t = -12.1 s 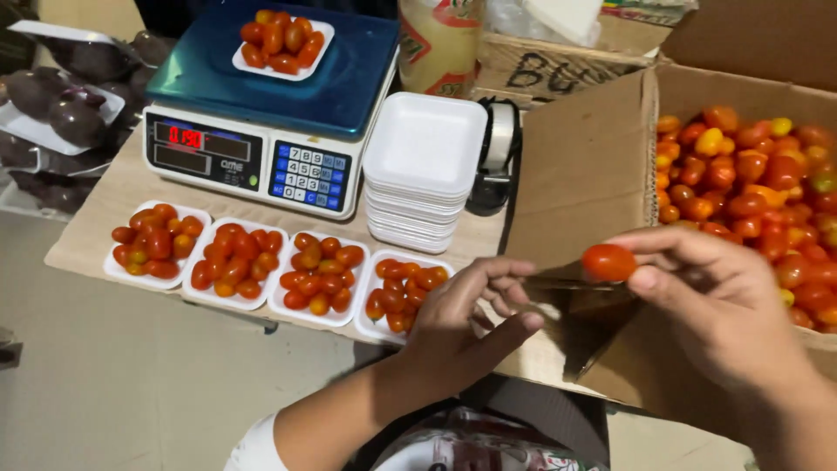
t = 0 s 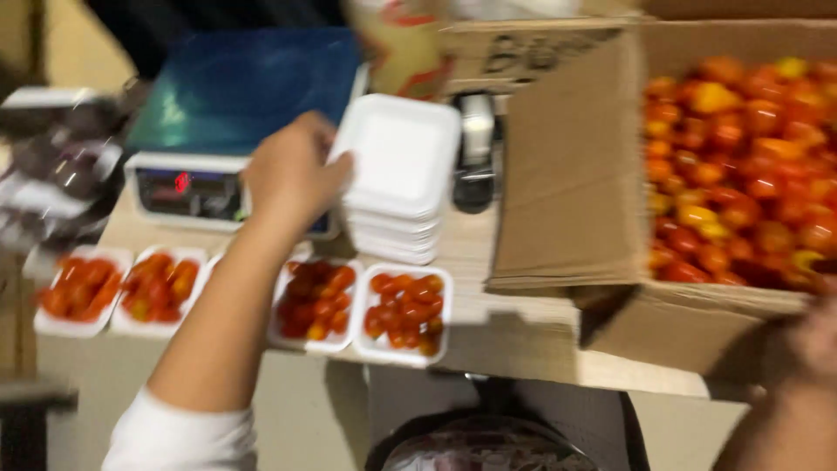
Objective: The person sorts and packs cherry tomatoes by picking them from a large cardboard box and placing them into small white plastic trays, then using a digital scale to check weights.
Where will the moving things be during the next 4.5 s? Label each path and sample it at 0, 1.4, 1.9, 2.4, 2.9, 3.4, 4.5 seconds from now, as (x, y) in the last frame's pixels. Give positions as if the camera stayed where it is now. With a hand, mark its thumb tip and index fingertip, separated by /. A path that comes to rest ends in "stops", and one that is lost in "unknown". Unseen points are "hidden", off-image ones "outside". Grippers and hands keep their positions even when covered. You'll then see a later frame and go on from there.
white square foam tray: (396, 153) hidden hidden (391, 222) (640, 214) (678, 218) (645, 238)
red oblong cherry tomato: hidden hidden hidden hidden (785, 152) (719, 204) (615, 277)
right hand: outside/(824, 281) (764, 321)/(809, 307) (760, 323)/(808, 306) (779, 215)/(770, 186) (817, 164)/(781, 138) (826, 189)/(783, 130) (832, 197)/(792, 164)

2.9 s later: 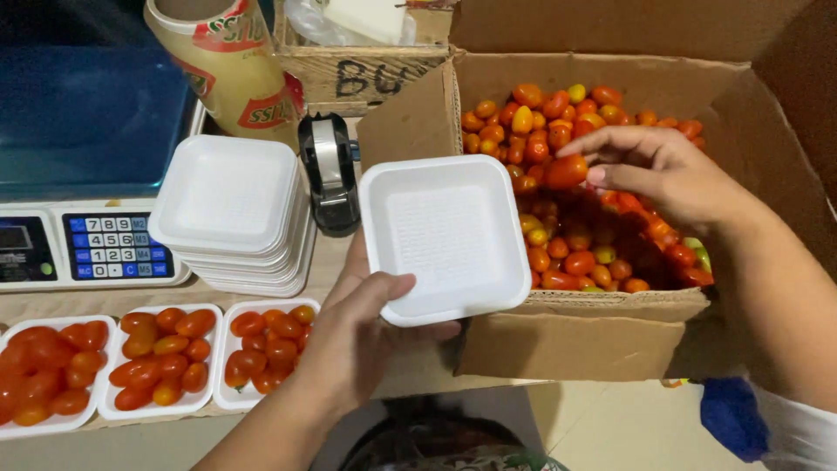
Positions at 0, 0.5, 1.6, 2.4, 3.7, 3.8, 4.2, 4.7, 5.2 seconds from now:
white square foam tray: (445, 238) (478, 238) (452, 260) (411, 254) (442, 275) (442, 273) (415, 267) (397, 275) (403, 275)
red oblong cherry tomato: (565, 171) (507, 224) (431, 300) (420, 285) (440, 308) (440, 307) (414, 299) (392, 312) (401, 309)
brownish-orange cherry tomato: hidden hidden (562, 204) (457, 253) (483, 283) (483, 282) (455, 272) (438, 280) (442, 281)
orange oblong cherry tomato: hidden hidden hidden hidden (542, 194) (521, 206) (426, 246) (410, 252) (416, 255)
left hand: (405, 283)/(395, 206) (439, 247)/(429, 205) (416, 275)/(387, 221) (363, 267)/(344, 216) (404, 281)/(392, 229) (403, 280)/(390, 228) (371, 276)/(356, 230) (350, 285)/(339, 235) (356, 284)/(346, 236)
right hand: (586, 181)/(562, 159) (570, 208)/(538, 160) (588, 210)/(561, 184) (554, 227)/(540, 199) (561, 197)/(556, 185) (539, 210)/(535, 193) (520, 187)/(504, 161) (550, 203)/(540, 188) (549, 195)/(543, 176)

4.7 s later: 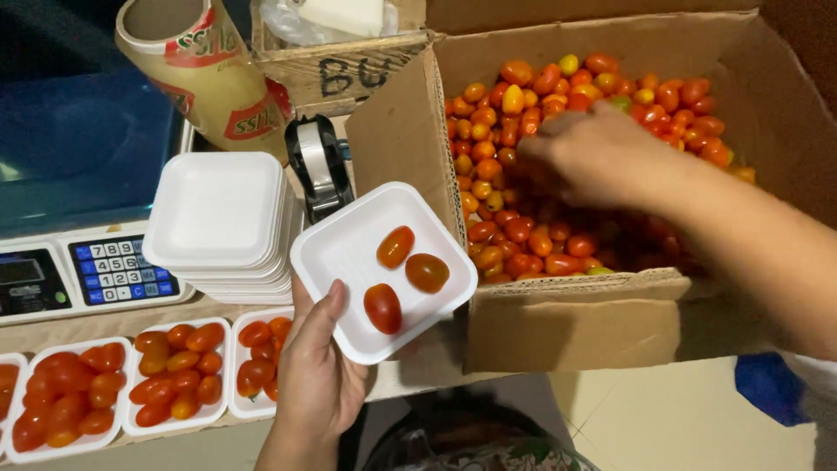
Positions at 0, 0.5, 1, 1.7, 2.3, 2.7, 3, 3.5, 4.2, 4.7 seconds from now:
white square foam tray: (383, 271) (390, 270) (392, 279) (376, 294) (404, 298) (368, 305) (380, 302) (387, 300) (431, 307) (435, 309)
red oblong cherry tomato: (382, 309) (392, 305) (392, 314) (375, 330) (399, 336) (365, 342) (377, 340) (383, 338) (425, 346) (429, 343)
brownish-orange cherry tomato: (426, 272) (432, 273) (433, 283) (416, 300) (444, 310) (408, 311) (419, 311) (426, 311) (472, 325) (474, 323)
orange oblong cherry tomato: (395, 246) (402, 248) (404, 257) (386, 272) (417, 280) (380, 284) (391, 283) (400, 282) (445, 291) (448, 289)
plump red cherry tomato: hidden hidden hidden hidden hidden hidden hidden (466, 121) (486, 194) (449, 236)
left hand: (334, 287)/(322, 236) (341, 285)/(330, 235) (340, 291)/(330, 240) (326, 306)/(311, 256) (354, 310)/(344, 253) (318, 317)/(312, 264) (327, 315)/(309, 262) (335, 313)/(326, 258) (380, 315)/(381, 254) (386, 312)/(387, 254)
right hand: (544, 179)/(532, 165) (543, 171)/(535, 151) (507, 140)/(488, 136) (490, 125)/(480, 120) (519, 120)/(521, 106) (452, 144)/(472, 136) (475, 142)/(472, 133) (481, 130)/(465, 120) (509, 220)/(461, 184) (470, 259)/(433, 241)

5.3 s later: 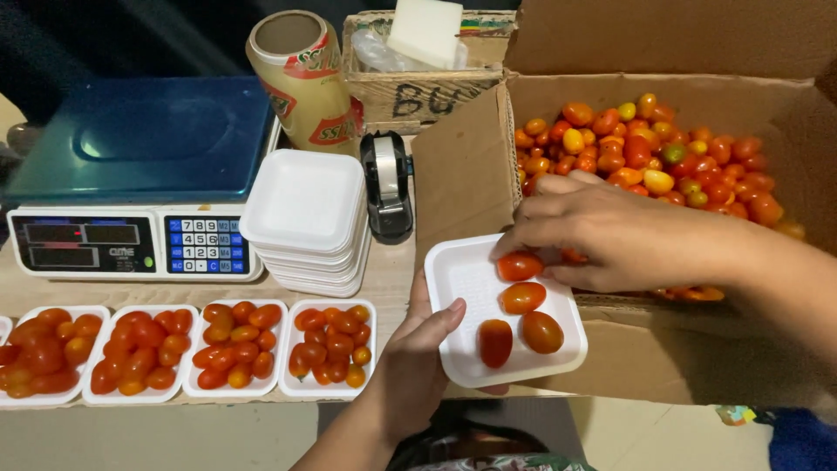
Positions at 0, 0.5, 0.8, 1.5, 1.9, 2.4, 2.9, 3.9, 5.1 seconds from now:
white square foam tray: (505, 310) (496, 309) (435, 306) (434, 308) (429, 308) (453, 301) (452, 306) (470, 305) (483, 290)
red oblong cherry tomato: (494, 343) (484, 340) (421, 339) (417, 342) (402, 341) (426, 340) (426, 346) (441, 341) (453, 329)
brownish-orange cherry tomato: (541, 332) (532, 331) (469, 326) (467, 326) (461, 326) (487, 323) (483, 329) (505, 327) (519, 313)
orange oblong cherry tomato: (522, 297) (512, 298) (451, 293) (447, 297) (443, 296) (466, 293) (464, 300) (485, 295) (497, 281)
plump red cherry tomato: (519, 266) (530, 232) hidden hidden hidden hidden hidden hidden hidden
left hand: (463, 303)/(461, 255) (453, 301)/(442, 256) (403, 301)/(395, 260) (390, 305)/(382, 262) (388, 303)/(379, 261) (407, 306)/(407, 275) (406, 307)/(407, 262) (427, 303)/(419, 258) (439, 290)/(424, 244)
right hand: (534, 279)/(500, 263) (554, 246)/(517, 220) (662, 160)/(655, 106) (517, 170)/(522, 149) (529, 144)/(539, 123) (533, 163)/(528, 165) unknown

